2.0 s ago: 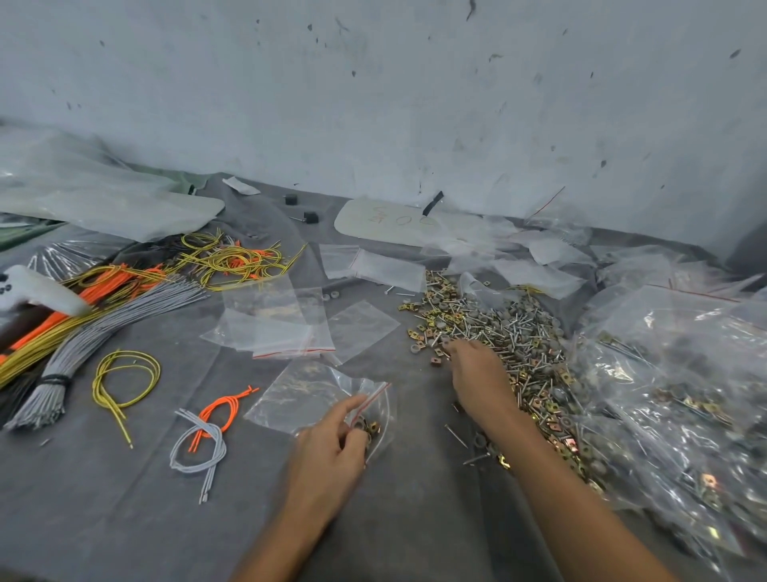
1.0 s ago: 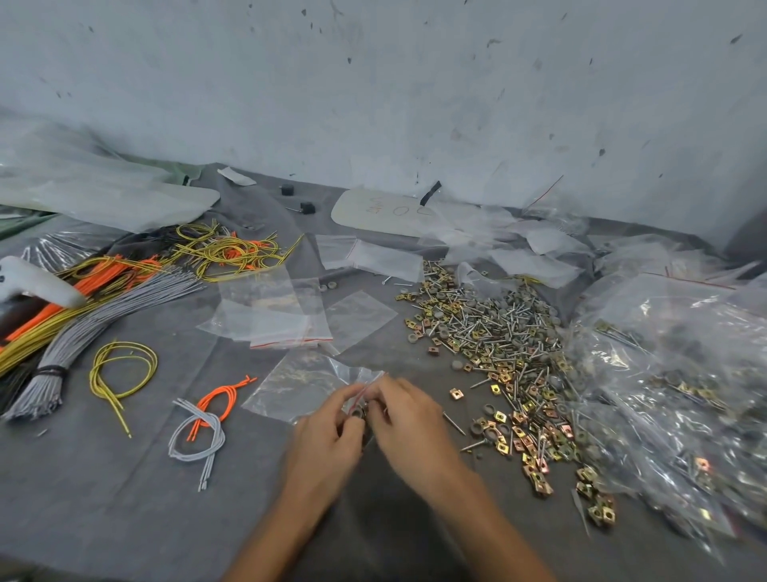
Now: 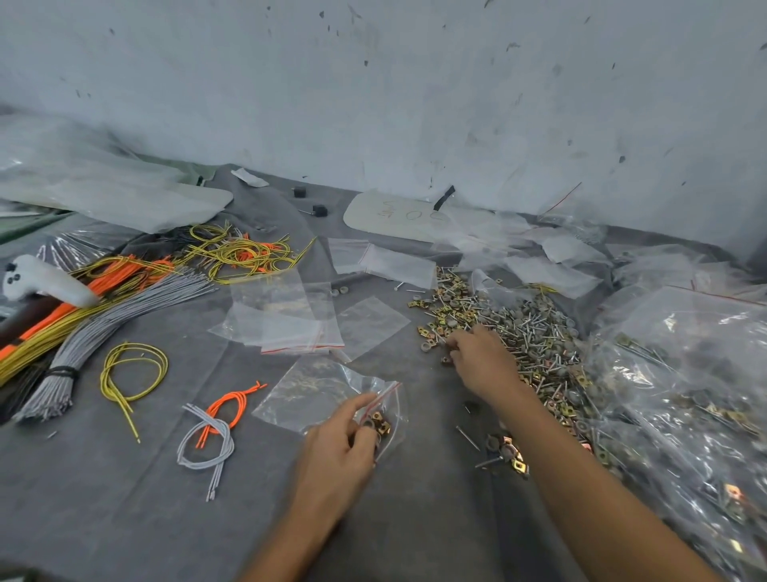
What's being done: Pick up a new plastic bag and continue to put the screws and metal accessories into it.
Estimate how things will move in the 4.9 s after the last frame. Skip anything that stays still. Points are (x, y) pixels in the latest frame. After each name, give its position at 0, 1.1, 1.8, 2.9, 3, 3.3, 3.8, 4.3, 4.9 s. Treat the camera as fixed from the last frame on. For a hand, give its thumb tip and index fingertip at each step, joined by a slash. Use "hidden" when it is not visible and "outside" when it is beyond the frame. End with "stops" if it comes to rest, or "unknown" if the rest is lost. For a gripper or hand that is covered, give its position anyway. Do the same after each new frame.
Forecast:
right hand: (455, 347)/(448, 341) (386, 423)/(388, 411) (449, 434)/(453, 427) (499, 390)/(494, 382) (469, 392)/(465, 396) (387, 432)/(376, 406) (493, 456)/(480, 445) (494, 463)/(490, 456) (459, 428)/(462, 437)

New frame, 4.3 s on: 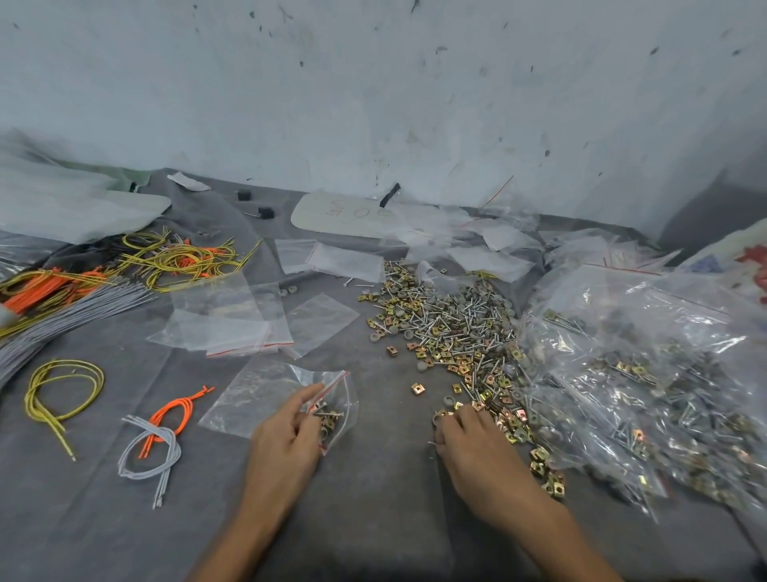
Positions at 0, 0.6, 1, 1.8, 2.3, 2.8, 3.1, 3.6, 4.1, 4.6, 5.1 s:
left hand: (309, 419)/(329, 388) (312, 417)/(327, 385) (313, 419)/(327, 385) (310, 412)/(327, 384) (312, 411)/(327, 378) (310, 414)/(325, 377) (311, 412)/(328, 383) (313, 414)/(326, 383) (308, 411)/(320, 373) (308, 415)/(323, 379) (310, 414)/(326, 377)
right hand: (439, 436)/(437, 431) (405, 408)/(409, 416) (326, 411)/(323, 393) (420, 319)/(422, 318) (418, 334)/(420, 335) (423, 310)/(423, 315) (415, 344)/(408, 339) (325, 406)/(322, 394) (321, 396)/(316, 393) (438, 354)/(428, 351) (436, 356)/(434, 361)

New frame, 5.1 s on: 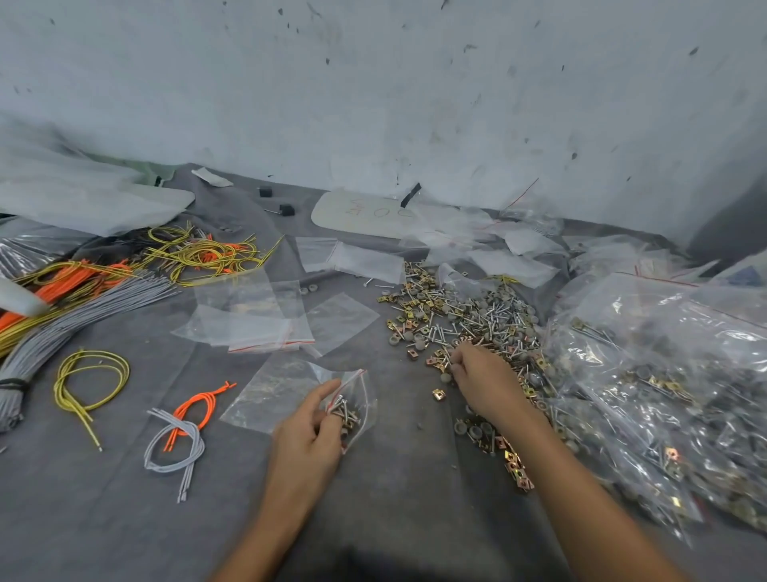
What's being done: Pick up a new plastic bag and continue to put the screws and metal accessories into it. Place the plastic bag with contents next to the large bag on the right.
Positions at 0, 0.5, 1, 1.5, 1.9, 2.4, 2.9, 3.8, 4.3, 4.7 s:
clear zip bag with red seal: (300, 400) (280, 397) (318, 409) (331, 425) (341, 420) (368, 345) (377, 376) (410, 426) (442, 482) (558, 527)
left hand: (332, 417)/(349, 380) (317, 404)/(315, 371) (385, 484)/(378, 400) (379, 536)/(377, 504) (358, 456)/(360, 445) (341, 268)/(346, 269) (384, 292)/(394, 292) (404, 330)/(398, 327) (392, 399)/(400, 388) (506, 430)/(516, 426)
right hand: (458, 361)/(456, 367) (452, 392)/(442, 387) (409, 420)/(397, 383) (401, 412)/(388, 396) (410, 403)/(393, 391) (442, 279)/(429, 280) (404, 296)/(412, 297) (470, 358)/(472, 363) (544, 434)/(569, 452) (579, 511)/(556, 524)

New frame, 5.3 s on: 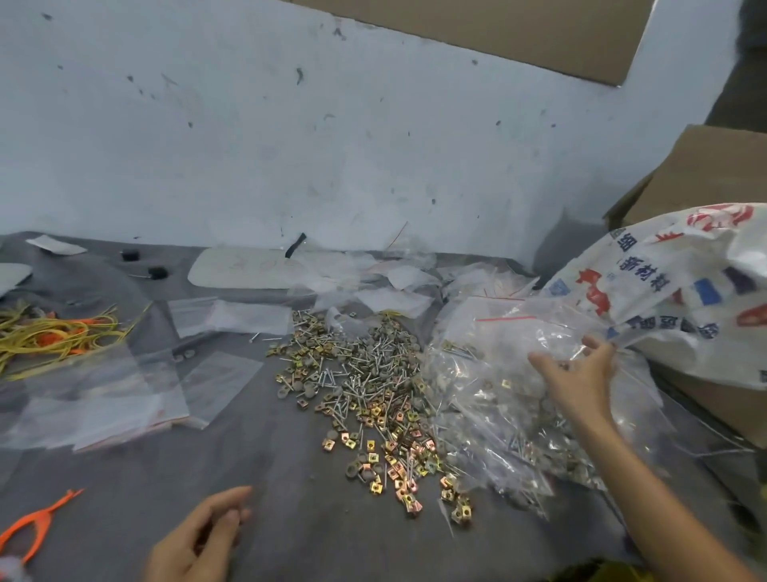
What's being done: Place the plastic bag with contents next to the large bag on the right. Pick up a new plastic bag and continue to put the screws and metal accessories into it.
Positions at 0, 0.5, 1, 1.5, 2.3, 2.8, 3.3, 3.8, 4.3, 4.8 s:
clear zip bag with red seal: (539, 360) (496, 361) stops
small clear plastic bag: (217, 385) (212, 386) (226, 440) (218, 461) (210, 478) (182, 497) (194, 491) stops
left hand: (234, 516)/(254, 497) (207, 444)/(215, 428) (265, 488)/(264, 464) (234, 515)/(239, 516) (232, 518)/(235, 493) (222, 518)/(231, 499) (230, 497)/(247, 474) (232, 496)/(248, 471) (230, 488)/(244, 466) (233, 489)/(247, 465)
right hand: (532, 353)/(576, 340) (383, 452)/(383, 432) (292, 525)/(286, 510) (258, 505)/(255, 482) (244, 522)/(244, 519) (267, 515)/(253, 509) (334, 438)/(324, 441) (308, 469)/(303, 463) (307, 452)/(304, 455) (274, 474)/(274, 484)

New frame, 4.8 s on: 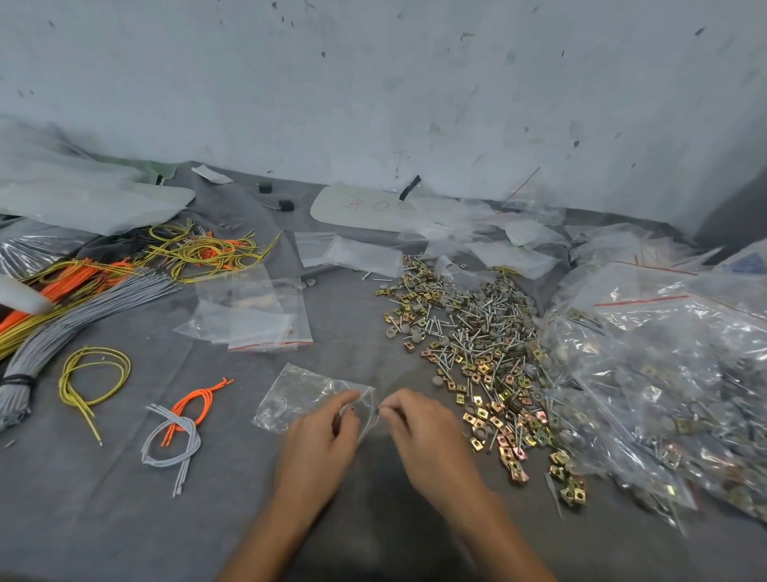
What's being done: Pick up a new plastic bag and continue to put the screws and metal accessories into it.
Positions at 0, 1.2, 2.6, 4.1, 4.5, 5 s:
right hand: (385, 406)/(384, 415) (400, 398)/(401, 399) (395, 408)/(389, 409) (360, 416)/(359, 413) (412, 410)/(407, 407) (461, 431)/(455, 412)

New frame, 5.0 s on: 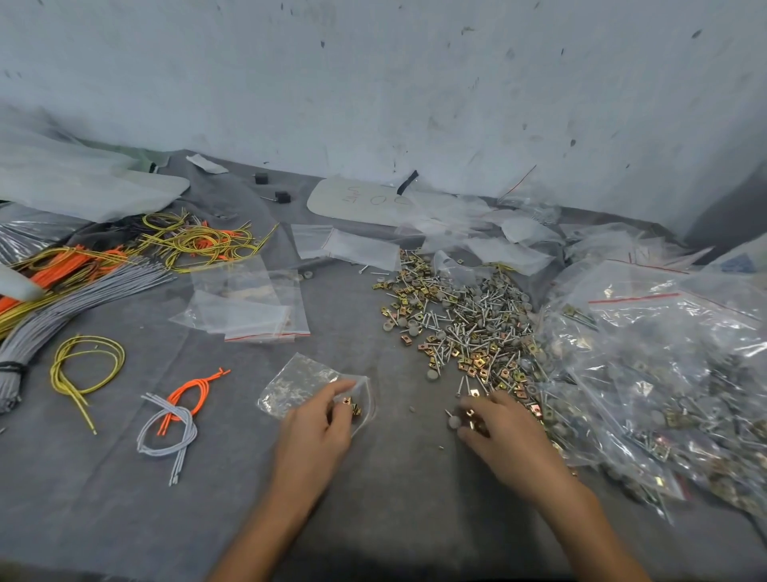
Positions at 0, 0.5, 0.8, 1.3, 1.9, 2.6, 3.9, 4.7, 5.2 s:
left hand: (342, 404)/(366, 381) (342, 403)/(365, 380) (343, 402)/(359, 376) (339, 403)/(358, 384) (342, 405)/(359, 384) (338, 403)/(354, 378) (337, 400)/(357, 368) (332, 402)/(349, 375) (334, 397)/(350, 371)
right hand: (457, 422)/(451, 404) (467, 414)/(465, 412) (424, 403)/(433, 405) (444, 403)/(440, 402) (372, 405)/(370, 396) (361, 400)/(365, 392) (393, 362)/(390, 351) (361, 375)/(361, 373) (391, 325)/(390, 321)

